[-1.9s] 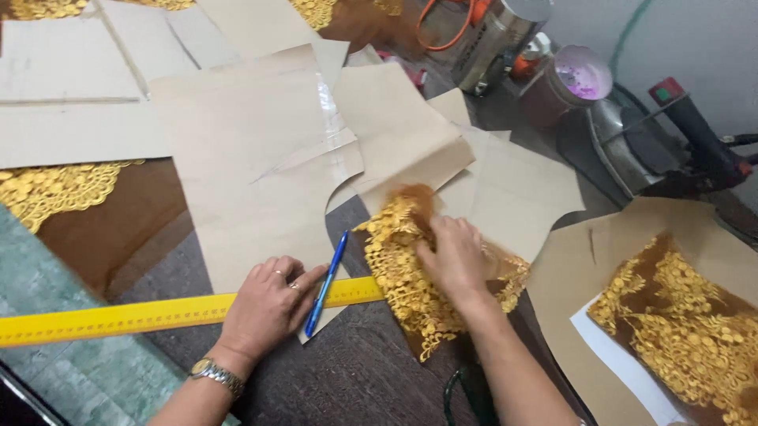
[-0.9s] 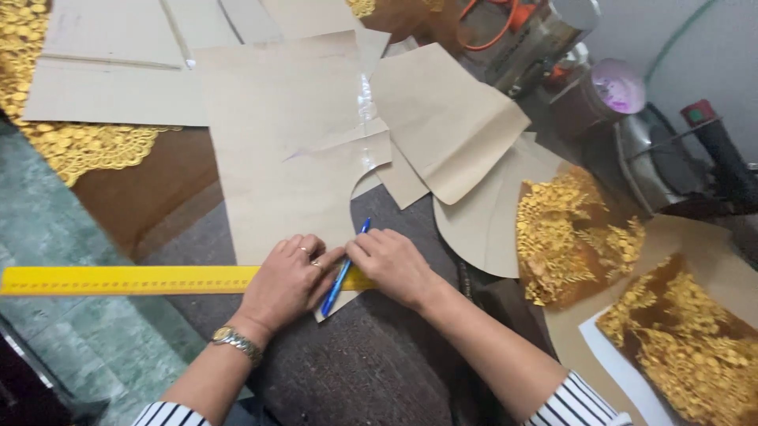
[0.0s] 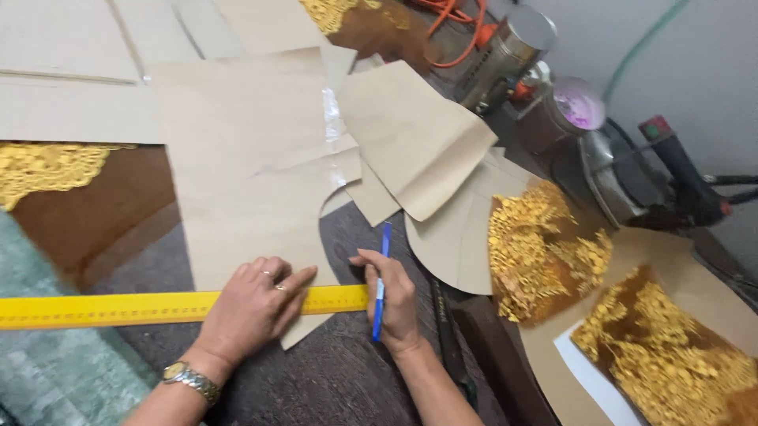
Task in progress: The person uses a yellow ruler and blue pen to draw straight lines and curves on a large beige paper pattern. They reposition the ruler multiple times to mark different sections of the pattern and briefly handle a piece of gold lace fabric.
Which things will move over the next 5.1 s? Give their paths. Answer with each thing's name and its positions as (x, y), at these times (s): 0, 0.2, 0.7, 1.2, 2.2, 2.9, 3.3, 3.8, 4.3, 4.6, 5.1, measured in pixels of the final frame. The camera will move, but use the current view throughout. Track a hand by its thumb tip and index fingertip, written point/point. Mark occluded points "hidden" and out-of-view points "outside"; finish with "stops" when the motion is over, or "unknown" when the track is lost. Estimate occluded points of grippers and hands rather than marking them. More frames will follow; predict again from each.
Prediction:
yellow ruler: (180, 308) (160, 308) (156, 310) (159, 310) (161, 308) (157, 311) (155, 327) (96, 358) (99, 379) (92, 387) (108, 397)
blue pen: (381, 284) (377, 287) (374, 290) (372, 290) (369, 292) (380, 284) (386, 279) (394, 276) (398, 269) (378, 272) (376, 276)
left hand: (304, 297)/(314, 267) (308, 294)/(314, 268) (312, 302)/(312, 272) (313, 302)/(313, 271) (318, 316)/(316, 272) (315, 311)/(315, 282) (312, 296)/(304, 287) (223, 284)/(238, 245) (224, 297)/(238, 260) (222, 302)/(232, 273) (227, 329)/(241, 296)
right hand: (368, 268)/(358, 253) (363, 272)/(354, 260) (355, 278)/(346, 265) (355, 280)/(346, 268) (357, 277)/(347, 267) (371, 269)/(362, 261) (378, 266)/(369, 253) (384, 264)/(377, 245) (386, 257)/(380, 243) (361, 267)/(357, 249) (359, 267)/(356, 250)

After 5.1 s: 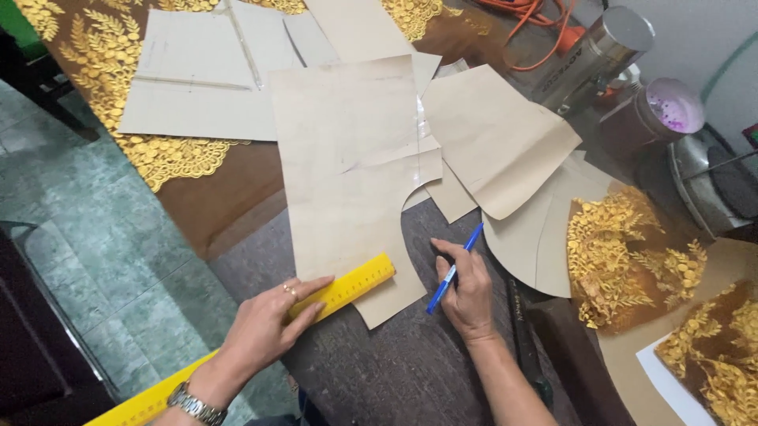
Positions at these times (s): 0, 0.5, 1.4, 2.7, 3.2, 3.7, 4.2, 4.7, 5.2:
yellow ruler: (231, 351) (274, 322) (286, 331) (298, 328) (283, 337) (284, 342) (228, 380) (232, 393) (216, 398)
blue pen: (454, 270) (480, 278) (448, 296) (464, 298) (468, 298) (465, 301) (437, 319) (405, 328) (434, 311)
left hand: (320, 306)/(330, 278) (317, 306)/(328, 281) (320, 317)/(334, 291) (317, 308)/(324, 284) (312, 304)/(320, 280) (315, 308)/(323, 284) (295, 344)/(310, 313) (330, 344)/(337, 311) (320, 350)/(330, 317)
right hand: (440, 260)/(437, 243) (468, 260)/(457, 255) (429, 276)/(423, 258) (449, 276)/(444, 260) (456, 278)/(450, 262) (452, 277)/(449, 259) (412, 307)/(398, 281) (382, 318)/(368, 293) (405, 305)/(394, 300)

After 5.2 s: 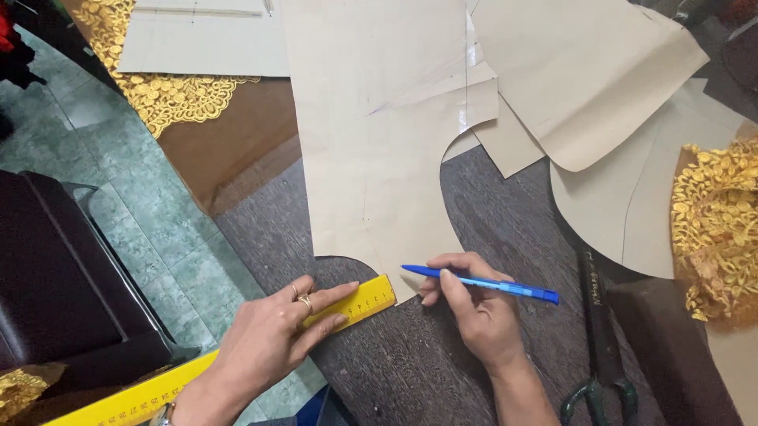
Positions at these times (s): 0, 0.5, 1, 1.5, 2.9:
right hand: (443, 274)/(429, 267) (436, 290)/(432, 295) stops

